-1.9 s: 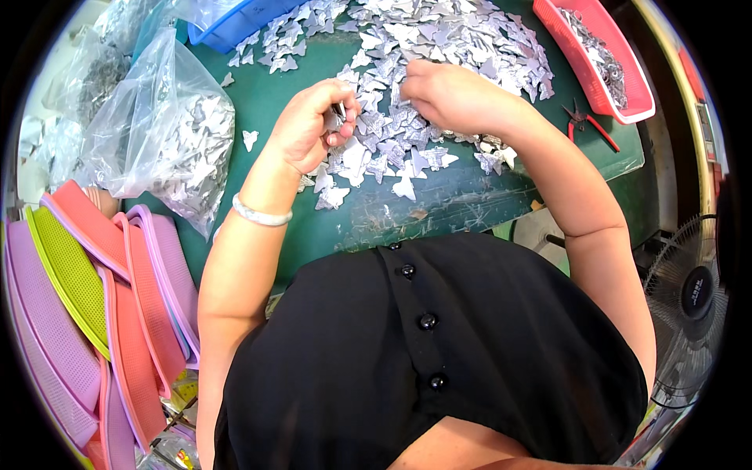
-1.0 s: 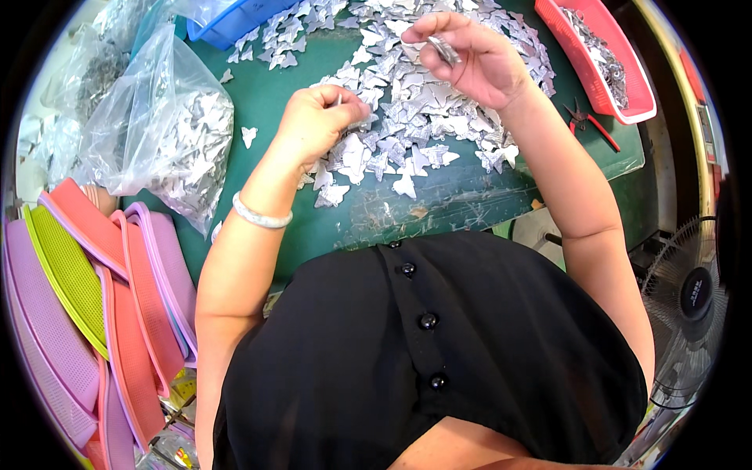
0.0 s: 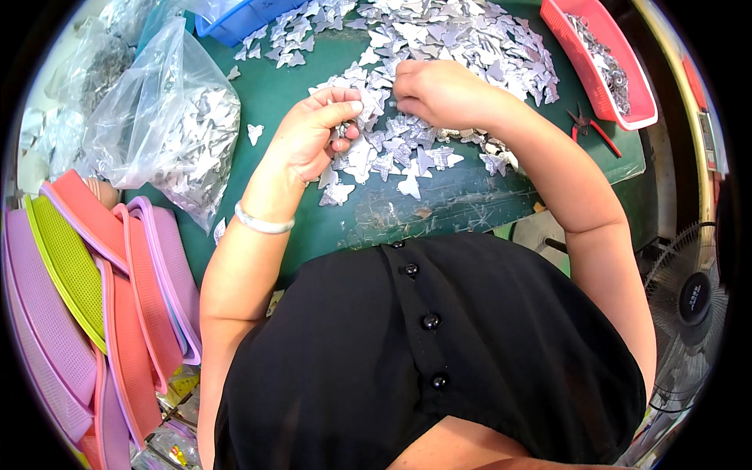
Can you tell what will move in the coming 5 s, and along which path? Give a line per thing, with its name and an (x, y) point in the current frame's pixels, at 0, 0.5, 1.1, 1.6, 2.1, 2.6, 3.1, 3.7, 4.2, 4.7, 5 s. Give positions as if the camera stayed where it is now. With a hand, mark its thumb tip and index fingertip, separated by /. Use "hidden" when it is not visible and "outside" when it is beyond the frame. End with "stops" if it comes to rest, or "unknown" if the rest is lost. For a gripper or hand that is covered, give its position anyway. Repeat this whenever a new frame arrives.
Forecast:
bunch of silver metal butterflies: (343, 128) (346, 113) (332, 118) (352, 128) (344, 127) (346, 120) (360, 145) (99, 113) hidden hidden hidden
bunch of silver metal butterflies: (453, 57) (454, 59) (407, 93) (368, 96) (367, 93) (367, 93) hidden hidden hidden hidden hidden
left hand: (358, 103)/(360, 99) (337, 106)/(348, 96) (326, 103)/(348, 100) (342, 95)/(364, 102) (341, 86)/(353, 94) (348, 70)/(353, 81) (348, 86)/(376, 81) (77, 94)/(93, 76) (181, 61)/(170, 47) (394, 128)/(384, 118) (388, 102)/(388, 94)
right hand: (406, 108)/(409, 99) (463, 48)/(440, 38) (414, 110)/(402, 93) (378, 87)/(377, 94) (382, 90)/(384, 98) (377, 117)/(380, 121) (343, 112)/(338, 99) (454, 82)/(438, 64) (433, 119)/(412, 103) (451, 84)/(435, 71) (450, 116)/(434, 93)

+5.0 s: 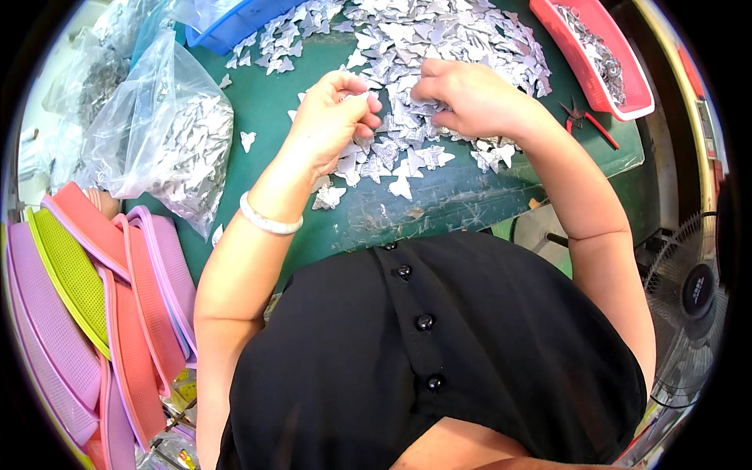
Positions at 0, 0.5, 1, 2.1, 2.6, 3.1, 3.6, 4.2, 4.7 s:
bunch of silver metal butterflies: hidden hidden (388, 112) (380, 119) (385, 122) (384, 122) (387, 122) (188, 101) hidden
left hand: (376, 104)/(377, 96) (410, 131)/(396, 121) (385, 113)/(388, 103) (385, 92)/(385, 84) (385, 91)/(390, 91) (379, 86)/(392, 89) (366, 73)/(403, 91) (177, 60)/(187, 44) (142, 111)/(146, 102)
right hand: (440, 115)/(422, 93) (445, 109)/(428, 90) (432, 94)/(424, 85) (419, 65)/(403, 57) (422, 62)/(410, 48) (420, 99)/(392, 63) (434, 92)/(398, 49) (456, 116)/(435, 101) (444, 117)/(444, 110)

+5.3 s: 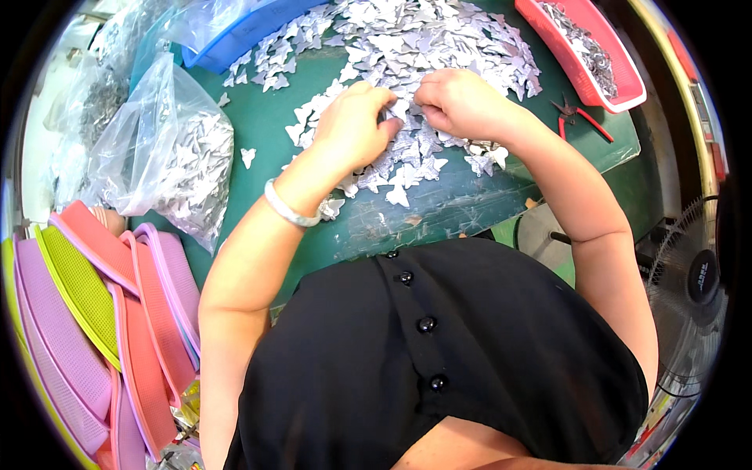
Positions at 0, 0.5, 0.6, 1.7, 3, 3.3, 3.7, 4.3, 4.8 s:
bunch of silver metal butterflies: hidden (429, 86) (429, 86) hidden (450, 90) (447, 104) (444, 121) (453, 131) (461, 139)
left hand: (395, 123)/(391, 101) (410, 128)/(394, 109) (413, 130)/(397, 110) (402, 150)/(390, 125) (363, 117)/(368, 111) (401, 156)/(398, 140) (406, 166)/(409, 145) (407, 165)/(395, 160) (363, 126)/(357, 112)
right hand: (433, 112)/(427, 104) (431, 82)/(427, 86) (432, 79)/(428, 82) (426, 105)/(420, 97) (430, 76)/(422, 76) (438, 141)/(424, 125) (440, 139)/(442, 128) (457, 163)/(438, 149) (454, 161)/(462, 148)

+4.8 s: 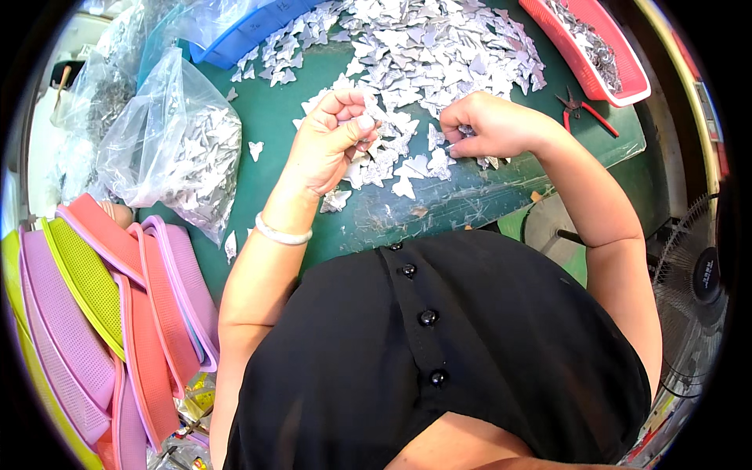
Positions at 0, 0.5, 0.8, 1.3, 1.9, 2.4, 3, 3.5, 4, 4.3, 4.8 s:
bunch of silver metal butterflies: (365, 129) (356, 122) (366, 123) hidden hidden (369, 142) (404, 132) (399, 131) (393, 130) (397, 127) (403, 123)
bunch of silver metal butterflies: (465, 132) (475, 115) hidden hidden hidden hidden hidden hidden hidden hidden hidden
bunch of silver metal butterflies: hidden hidden hidden hidden hidden hidden hidden (506, 146) (493, 108) (486, 112) (475, 120)
left hand: (368, 119)/(362, 105) (358, 118)/(352, 106) (367, 115)/(361, 107) (372, 112)/(377, 97) (373, 113)/(384, 107) (373, 114)/(386, 101) (410, 140)/(408, 128) (432, 171)/(438, 149) (403, 113)/(410, 108) (429, 133)/(429, 124) (429, 154)/(418, 130)
right hand: (459, 153)/(467, 140) (461, 96)/(451, 97) (422, 111)/(415, 105) (396, 113)/(396, 106) (416, 132)/(403, 117) outside (452, 180)/(447, 158) (483, 159)/(487, 154) (472, 112)/(472, 107) (459, 134)/(460, 120) (463, 125)/(466, 120)

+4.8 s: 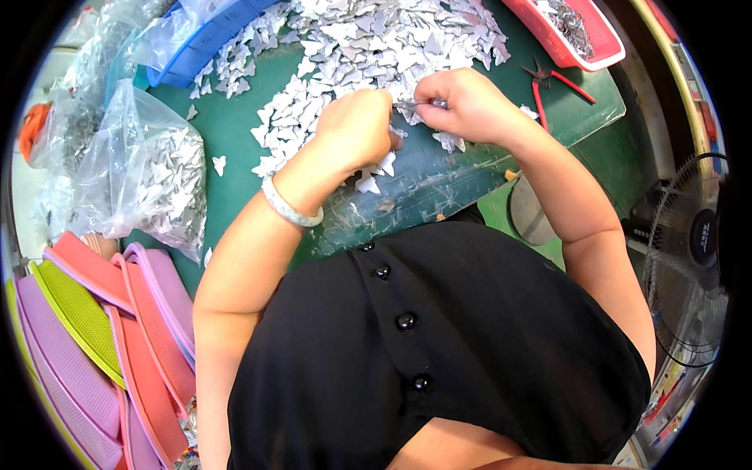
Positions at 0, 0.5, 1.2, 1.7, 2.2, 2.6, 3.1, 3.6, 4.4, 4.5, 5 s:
bunch of silver metal butterflies: (358, 117) (363, 112) (205, 143) hidden hidden hidden hidden hidden hidden hidden hidden
bunch of silver metal butterflies: (437, 103) (402, 76) hidden hidden hidden hidden hidden hidden hidden hidden hidden
left hand: (393, 145)/(380, 122) (355, 88)/(376, 82) (179, 126)/(186, 120) (109, 142)/(104, 140) (369, 94)/(355, 48) (350, 119)/(350, 90) (337, 144)/(324, 106) (344, 137)/(334, 127) (292, 105)/(313, 96) (287, 101)/(307, 98) (359, 128)/(345, 118)
right hand: (424, 111)/(427, 105) (409, 80)/(416, 79) (306, 71)/(290, 41) (405, 81)/(390, 54) (399, 93)/(383, 75) (378, 96)/(359, 70) (361, 111)/(347, 90) (367, 63)/(359, 69) (382, 111)/(365, 100) (379, 105)/(366, 96) (377, 57)/(373, 53)

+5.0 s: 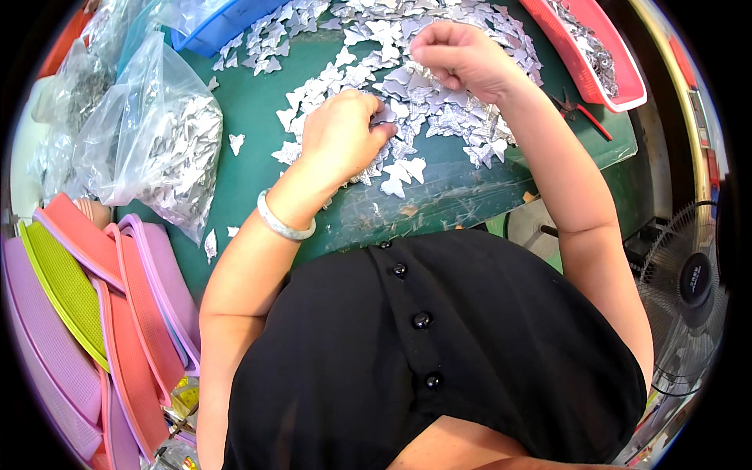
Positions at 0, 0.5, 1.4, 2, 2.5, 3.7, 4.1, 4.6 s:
bunch of silver metal butterflies: (348, 107) (351, 106) hidden hidden (368, 77) (376, 88) (361, 86) hidden
bunch of silver metal butterflies: hidden (416, 57) hidden hidden (457, 58) (452, 68) (431, 81) hidden
left hand: (390, 128)/(375, 115) (357, 90)/(370, 97) (380, 101)/(382, 77) (383, 98)/(387, 80) (372, 76)/(373, 74) (379, 95)/(380, 66) (375, 92)/(368, 86) (379, 95)/(372, 93)
right hand: (420, 61)/(414, 55) (408, 80)/(407, 71) (438, 84)/(415, 75) (432, 87)/(420, 79) (436, 36)/(427, 39) (441, 44)/(438, 50) (422, 91)/(416, 80) (424, 83)/(423, 83)

